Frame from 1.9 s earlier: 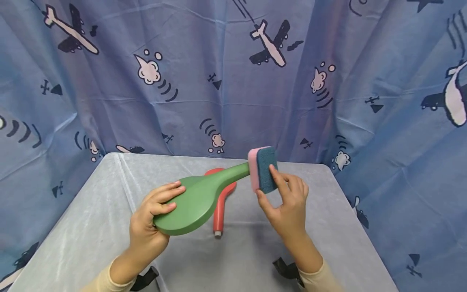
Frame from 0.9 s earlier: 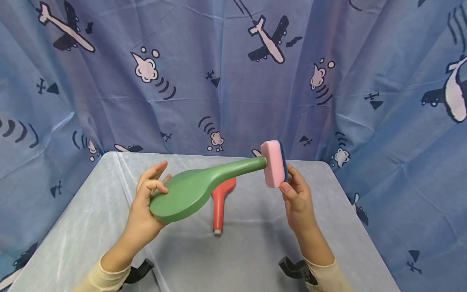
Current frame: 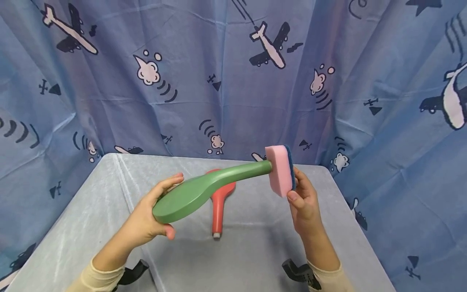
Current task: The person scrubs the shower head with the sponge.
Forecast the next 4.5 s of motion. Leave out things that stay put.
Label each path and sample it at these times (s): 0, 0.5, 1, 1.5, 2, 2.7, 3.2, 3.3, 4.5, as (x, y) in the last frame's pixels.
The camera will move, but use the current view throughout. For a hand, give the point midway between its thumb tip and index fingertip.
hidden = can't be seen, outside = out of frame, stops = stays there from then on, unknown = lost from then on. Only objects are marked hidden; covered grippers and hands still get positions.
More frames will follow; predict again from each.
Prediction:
green shower head: (204, 187) (199, 177) (206, 180) (205, 188) (207, 187) (205, 188) (202, 195) (197, 190) (198, 189)
pink and blue sponge: (280, 170) (278, 171) (279, 167) (238, 184) (256, 174) (257, 180) (251, 187) (253, 183) (263, 169)
left hand: (185, 201) (168, 183) (173, 182) (189, 191) (195, 194) (193, 197) (184, 198) (175, 192) (165, 170)
right hand: (293, 176) (292, 178) (290, 176) (249, 195) (263, 185) (262, 186) (260, 188) (263, 185) (278, 177)

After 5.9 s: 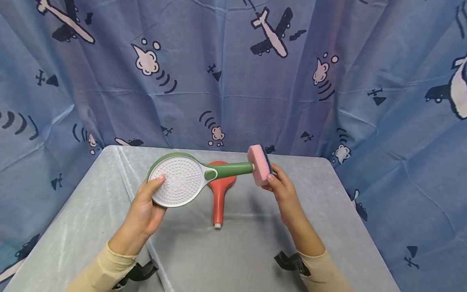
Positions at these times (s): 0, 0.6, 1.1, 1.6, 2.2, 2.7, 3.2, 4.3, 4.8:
green shower head: (196, 175) (188, 169) (185, 169) (178, 169) (178, 168) (169, 166) (168, 179) (175, 189) (175, 190)
pink and blue sponge: (260, 165) (268, 163) (261, 169) (253, 174) (246, 178) (239, 179) (243, 175) (253, 170) (251, 171)
left hand: (174, 168) (174, 167) (158, 161) (150, 157) (161, 162) (157, 160) (165, 164) (177, 173) (173, 177)
right hand: (274, 169) (282, 169) (276, 175) (267, 181) (261, 184) (254, 187) (255, 182) (265, 179) (263, 180)

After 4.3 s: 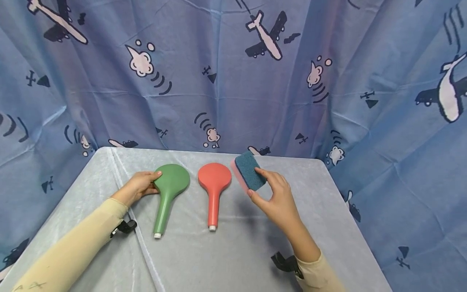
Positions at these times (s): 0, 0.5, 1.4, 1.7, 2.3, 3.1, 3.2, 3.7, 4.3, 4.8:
green shower head: (169, 191) (169, 193) (162, 177) stops
red shower head: (214, 190) (214, 190) (214, 190) (214, 190) (212, 192) (211, 178) (210, 177) (195, 161) (198, 163) (202, 167)
pink and blue sponge: (248, 172) (246, 173) (243, 173) (244, 173) (246, 172) (252, 168) (254, 166) (235, 180) (230, 187) (235, 182)
left hand: (171, 174) (168, 179) (216, 199) (223, 202) (220, 211) (202, 198) (201, 198) (189, 189) (193, 185) (194, 186)
right hand: (260, 180) (258, 181) (256, 182) (256, 183) (259, 182) (264, 178) (266, 177) (250, 191) (248, 196) (251, 193)

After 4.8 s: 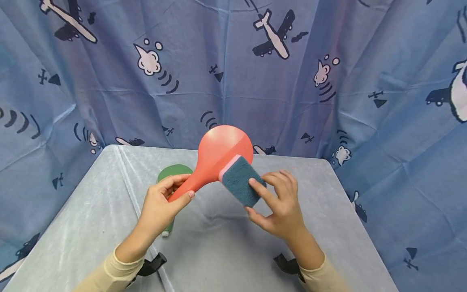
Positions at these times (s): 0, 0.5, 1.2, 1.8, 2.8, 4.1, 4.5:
red shower head: (212, 165) (214, 171) (216, 175) (214, 176) (219, 186) (219, 171) (214, 181)
pink and blue sponge: (242, 181) (256, 171) (242, 187) hidden (242, 182) (232, 194) (239, 187)
left hand: (202, 185) (204, 189) (207, 192) (209, 195) (212, 198) (212, 198) (213, 201)
right hand: (258, 191) (267, 185) (260, 197) unknown

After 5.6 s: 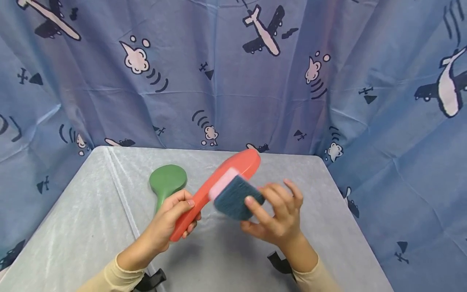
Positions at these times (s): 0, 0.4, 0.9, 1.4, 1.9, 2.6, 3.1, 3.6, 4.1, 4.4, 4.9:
red shower head: (211, 185) (217, 179) (216, 176) (221, 183) (222, 186) (215, 183) (204, 190) (198, 197) (216, 184) (214, 184) (219, 174)
pink and blue sponge: hidden (269, 162) (267, 161) (268, 163) (267, 162) (267, 165) (230, 188) (222, 192) (266, 161) (258, 168) (277, 159)
left hand: (202, 205) (202, 199) (202, 196) (202, 194) (201, 196) (197, 192) (200, 196) (202, 197) (203, 195) (202, 194) (199, 197)

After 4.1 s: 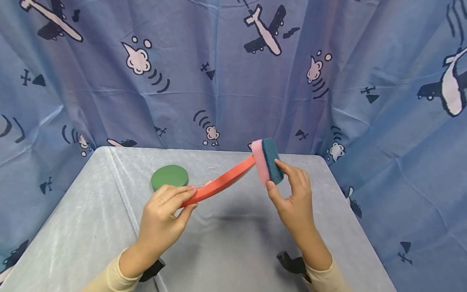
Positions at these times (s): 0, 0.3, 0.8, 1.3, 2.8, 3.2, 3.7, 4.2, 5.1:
red shower head: (217, 184) (216, 184) (221, 174) (222, 175) (225, 189) (227, 187) (222, 188) (230, 163) (219, 181)
pink and blue sponge: (267, 161) (259, 168) (279, 159) (281, 163) (252, 173) (264, 164) (247, 175) (230, 190) (261, 167)
left hand: (205, 195) (203, 194) (201, 197) (202, 196) (217, 208) (216, 207) (215, 206) (214, 205) (210, 202)
right hand: (278, 173) (274, 180) (293, 170) (294, 175) (262, 189) (268, 182) (258, 189) (250, 198) (273, 182)

